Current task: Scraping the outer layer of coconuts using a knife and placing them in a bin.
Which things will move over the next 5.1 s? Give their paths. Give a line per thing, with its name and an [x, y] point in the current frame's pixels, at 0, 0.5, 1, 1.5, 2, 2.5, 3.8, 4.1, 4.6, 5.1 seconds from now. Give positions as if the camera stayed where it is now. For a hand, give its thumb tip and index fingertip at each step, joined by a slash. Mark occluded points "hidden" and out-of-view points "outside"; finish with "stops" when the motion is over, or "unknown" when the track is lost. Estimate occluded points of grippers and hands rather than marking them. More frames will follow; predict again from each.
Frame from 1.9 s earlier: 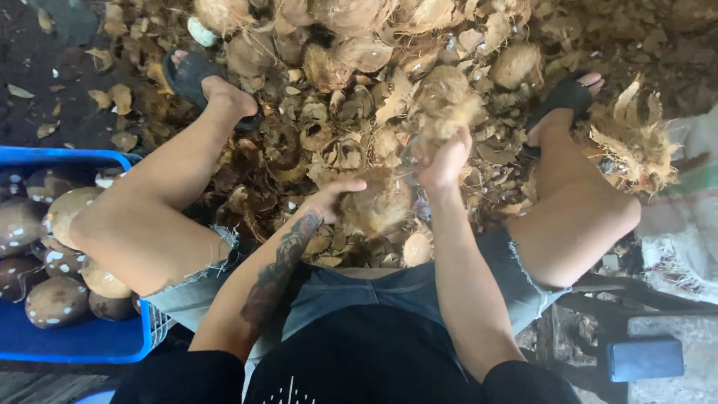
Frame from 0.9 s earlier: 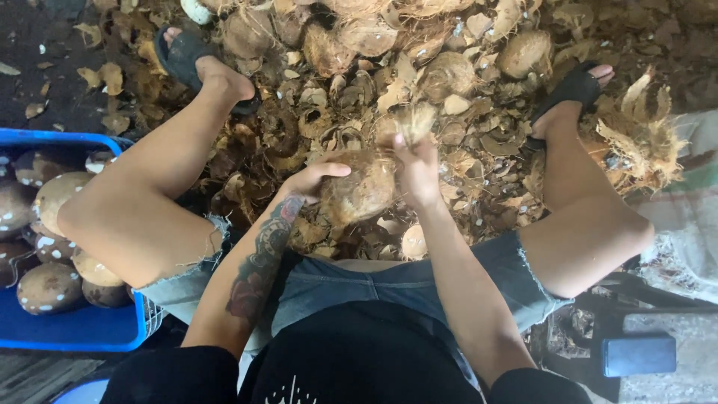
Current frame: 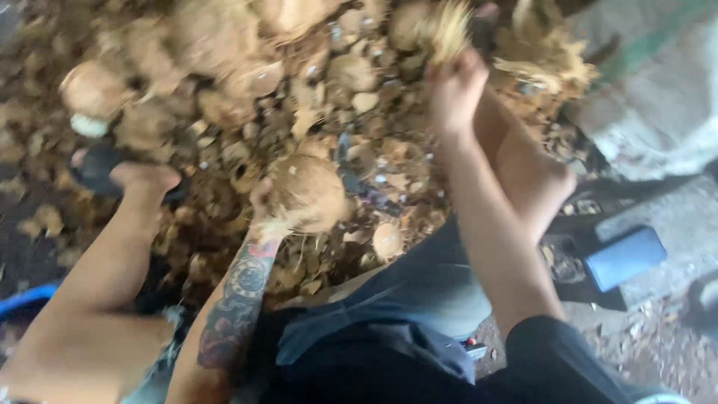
brown coconut: [305, 194] [367, 117] [355, 123] [237, 208] [231, 207] [304, 147] [313, 113] [250, 184] [244, 227] [270, 203]
tuft of coconut husk: [442, 34] [557, 41] hidden hidden hidden hidden hidden hidden hidden hidden
left hand: [272, 183]/[292, 162] [341, 91]/[365, 94] [330, 97]/[346, 97] [220, 173]/[247, 168] [180, 195]/[229, 181] [273, 129]/[317, 129] [277, 89]/[300, 80] [228, 188]/[241, 148] [270, 248]/[261, 187] [265, 214]/[256, 169]
right hand: [438, 69]/[440, 72] [551, 57]/[584, 25] [486, 31]/[499, 16] [200, 185]/[204, 195] [337, 51]/[317, 99] [434, 88]/[438, 75] [311, 122]/[309, 85] [252, 156]/[241, 157] [235, 185]/[233, 205] [234, 154]/[247, 133]

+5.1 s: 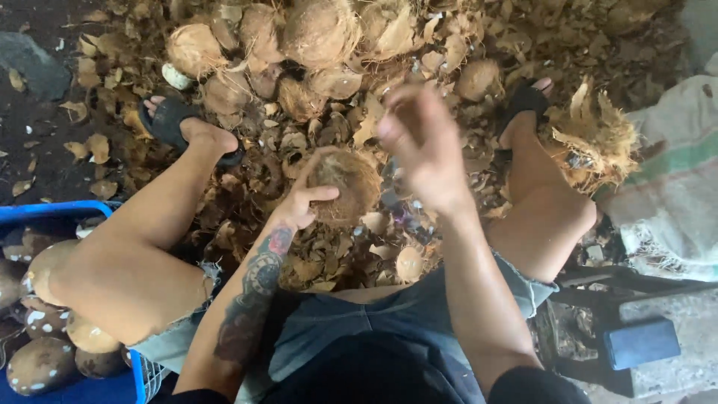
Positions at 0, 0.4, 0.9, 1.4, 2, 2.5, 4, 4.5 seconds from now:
brown coconut: [343, 187] [363, 180] [444, 140] [461, 122] [338, 156] [319, 185] [391, 173] [385, 152]
left hand: [337, 195]/[339, 155] [364, 190]/[364, 151] [424, 129]/[446, 121] [444, 103]/[461, 105] [311, 133]/[342, 133] [309, 169]/[304, 151] [383, 164]/[396, 131] [366, 144]/[388, 117]
right hand: [380, 123]/[382, 113] [422, 159]/[424, 166] [654, 128]/[708, 111] [593, 170]/[622, 150] [382, 225]/[389, 221] [331, 168]/[337, 153] [499, 136]/[496, 136] [590, 169]/[593, 166]

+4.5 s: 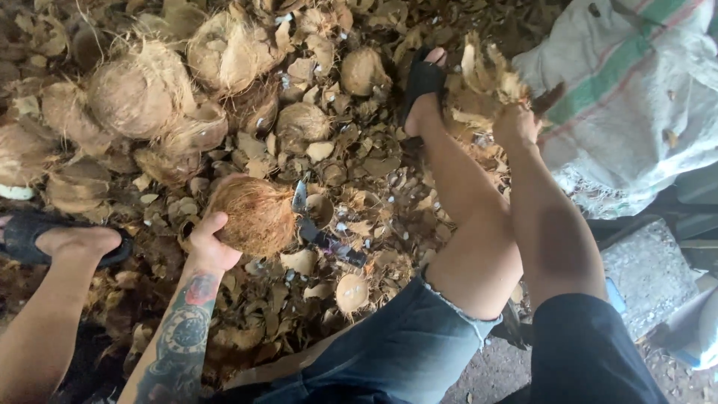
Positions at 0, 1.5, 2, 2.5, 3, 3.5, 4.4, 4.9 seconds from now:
brown coconut: [252, 215] [239, 283] [226, 280] [262, 229] [206, 237] [139, 280] [185, 278] [189, 284]
curved knife with dark handle: [312, 230] [312, 230] [312, 230] [312, 230] [312, 230] [304, 222] [202, 322] [198, 329]
left hand: [220, 222]/[244, 173] [222, 258]/[239, 247] [206, 257]/[228, 239] [218, 217]/[253, 199] [155, 224]/[227, 210] [61, 292]/[117, 246] [134, 268]/[179, 249] [145, 272]/[180, 255]
right hand: [503, 124]/[505, 119] [246, 244]/[250, 243] [233, 257]/[235, 245] [508, 91]/[499, 89] [454, 116]/[482, 99] [331, 256]/[328, 235] [257, 314]/[261, 338] [257, 320]/[266, 348]

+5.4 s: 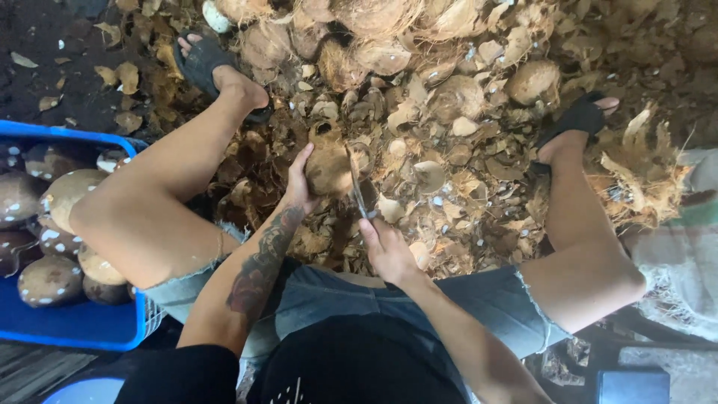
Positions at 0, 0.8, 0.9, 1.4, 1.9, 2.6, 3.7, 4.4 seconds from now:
brown coconut: [330, 167] [330, 159] [328, 159] [324, 157] [328, 160] [328, 159] [339, 168] [345, 186]
curved knife with dark handle: [360, 196] [384, 208] [395, 192] [377, 210] [369, 190] [399, 202] [405, 199] [489, 250]
left hand: [311, 139]/[330, 144] [296, 128]/[335, 133] [292, 124]/[340, 129] [293, 135]/[324, 132] [307, 135]/[330, 136] [303, 133]/[327, 129] [324, 150]/[338, 151] [342, 171]/[349, 169]
right hand: [362, 222]/[365, 244] [387, 209]/[378, 246] [398, 208]/[388, 237] [378, 222]/[375, 251] [375, 223]/[377, 229] [396, 221]/[389, 257] [402, 223]/[393, 258] [423, 296]/[410, 266]

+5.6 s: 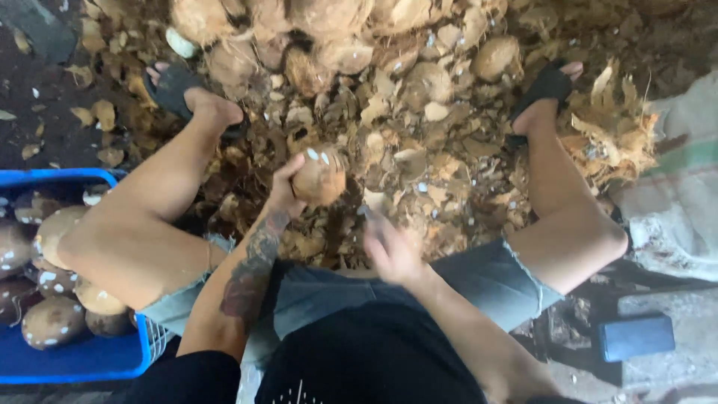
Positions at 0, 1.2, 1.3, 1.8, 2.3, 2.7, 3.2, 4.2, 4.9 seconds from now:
brown coconut: [319, 175] [317, 186] [318, 178] [309, 181] [307, 172] [310, 170] [305, 179] [299, 161] [312, 168]
curved knife with dark handle: [374, 222] [369, 222] [375, 205] [392, 213] [386, 218] [372, 233] [489, 282] [348, 201] [372, 229]
left hand: [304, 152]/[316, 154] [304, 163]/[314, 159] [301, 160]/[318, 161] [287, 139]/[304, 140] [273, 144]/[305, 140] [297, 153]/[308, 151] [293, 153]/[309, 156] [281, 139]/[291, 137] [298, 156]/[303, 142]
right hand: [360, 224]/[367, 252] [367, 241]/[371, 245] [374, 237]/[376, 243] [381, 234]/[382, 238] [383, 232]/[383, 248] [371, 239]/[372, 246] [374, 253]/[377, 254] [342, 247]/[339, 242] [365, 239]/[369, 261]

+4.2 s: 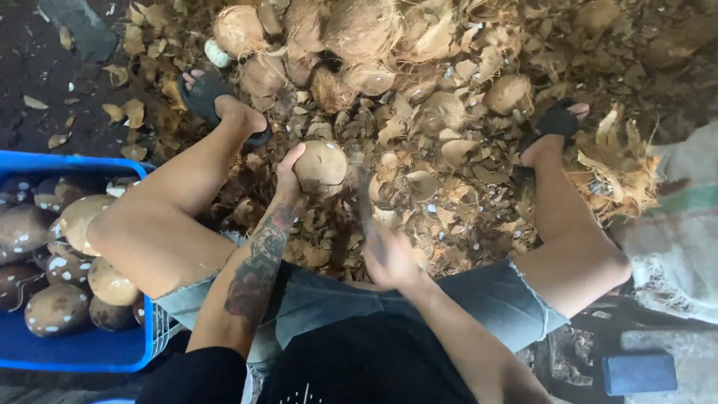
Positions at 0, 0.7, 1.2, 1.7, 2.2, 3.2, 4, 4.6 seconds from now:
brown coconut: [320, 167] [331, 174] [328, 165] [325, 162] [327, 180] [330, 176] [345, 181] [336, 172]
curved knife with dark handle: [366, 208] [386, 238] [367, 190] [412, 183] [392, 219] [370, 216] [412, 167] [400, 173]
left hand: [306, 144]/[313, 144] [320, 162]/[324, 150] [330, 160]/[310, 151] [303, 151]/[332, 145] [310, 152]/[330, 149] [319, 148]/[324, 158] [330, 148]/[342, 152] [326, 147]/[325, 160]
right hand: [356, 252]/[353, 247] [377, 247]/[380, 268] [367, 251]/[369, 247] [374, 264]/[378, 268] [384, 232]/[385, 241] [366, 246]/[367, 243] [391, 205]/[407, 191] [386, 217]/[395, 206]

